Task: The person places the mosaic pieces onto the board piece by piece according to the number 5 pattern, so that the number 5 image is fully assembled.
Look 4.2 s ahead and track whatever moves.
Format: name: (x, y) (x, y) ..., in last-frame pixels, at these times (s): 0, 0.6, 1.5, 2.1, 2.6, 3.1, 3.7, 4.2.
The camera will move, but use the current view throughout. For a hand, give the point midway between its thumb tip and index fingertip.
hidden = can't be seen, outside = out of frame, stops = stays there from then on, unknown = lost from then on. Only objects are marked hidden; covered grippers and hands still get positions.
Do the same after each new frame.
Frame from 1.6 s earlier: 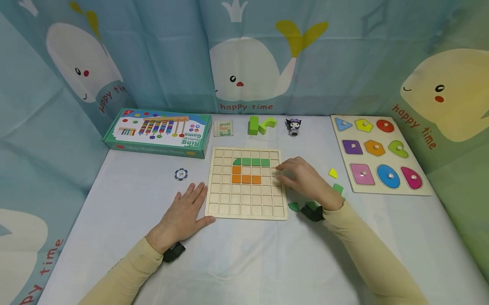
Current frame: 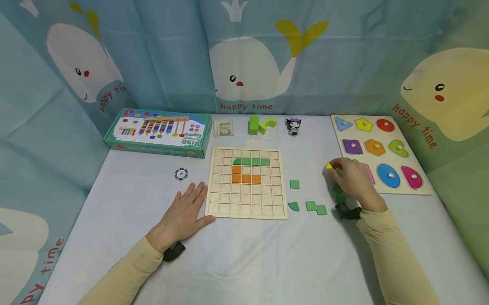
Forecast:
yellow quarter-circle mosaic piece: (329, 167) (288, 172) (265, 178) stops
green square mosaic piece: (338, 188) (338, 188) (338, 188) (338, 188) (338, 189) (336, 187) (287, 181) (268, 187)
right hand: (338, 168) (297, 173) (273, 181) (303, 177) (345, 187) (344, 189) (296, 182) (277, 190)

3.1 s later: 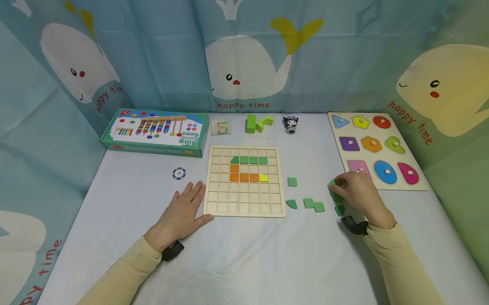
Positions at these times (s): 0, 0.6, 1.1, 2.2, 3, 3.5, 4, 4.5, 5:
green square mosaic piece: (333, 185) (285, 179) (266, 186) stops
green square mosaic piece: (338, 198) (338, 198) (338, 198) hidden (338, 196) (309, 186) (271, 193) (264, 196) (264, 195)
right hand: (342, 186) (294, 180) (275, 188) (323, 182) (349, 199) (319, 189) (282, 196) (274, 199) (281, 202)

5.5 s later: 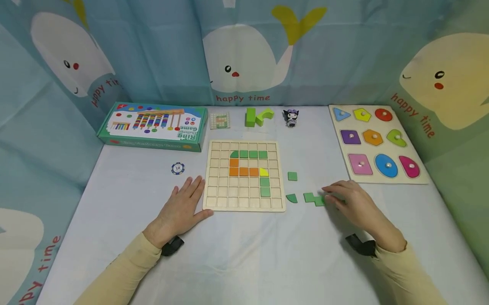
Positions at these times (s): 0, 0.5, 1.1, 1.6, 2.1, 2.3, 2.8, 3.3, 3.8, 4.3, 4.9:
green quarter-circle mosaic piece: (340, 205) (340, 205) (318, 199) (271, 200) (265, 202) stops
green square mosaic piece: (319, 202) (319, 202) (319, 202) (319, 202) (319, 202) (319, 202) (319, 201) (319, 201) (313, 191) (270, 192) (254, 201)
right hand: (334, 196) (350, 209) (326, 201) (279, 204) (273, 206) (272, 205) (295, 198) (329, 203) (323, 194) (281, 194) (264, 204)

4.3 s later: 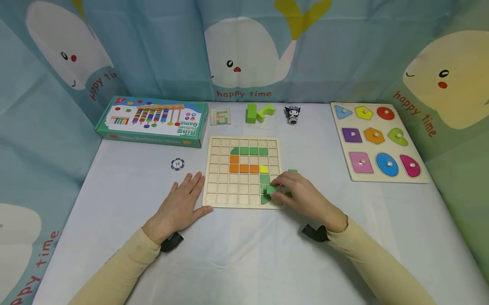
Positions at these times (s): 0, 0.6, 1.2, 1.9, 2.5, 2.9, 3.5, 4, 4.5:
green square mosaic piece: (270, 190) (255, 199) stops
green square mosaic piece: (309, 195) (309, 195) (309, 195) (308, 194) (307, 192) (290, 186) (253, 194) (244, 197) (244, 198)
right hand: (282, 192) (265, 202) (270, 196) (319, 195) (318, 194) (300, 189) (263, 197) (254, 201) (254, 201)

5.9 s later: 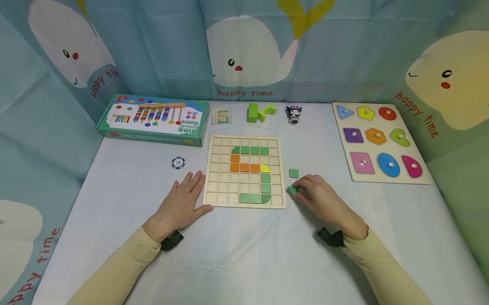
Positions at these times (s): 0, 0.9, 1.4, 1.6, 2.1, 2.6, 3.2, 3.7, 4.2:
green quarter-circle mosaic piece: (292, 191) (235, 196) stops
green square mosaic piece: (293, 173) (293, 173) (293, 173) (293, 173) (293, 173) (293, 173) (291, 173) (266, 175) (237, 183)
right hand: (302, 192) (246, 200) (243, 202) (243, 200) (286, 182) (309, 177) (303, 175) (278, 178) (248, 185)

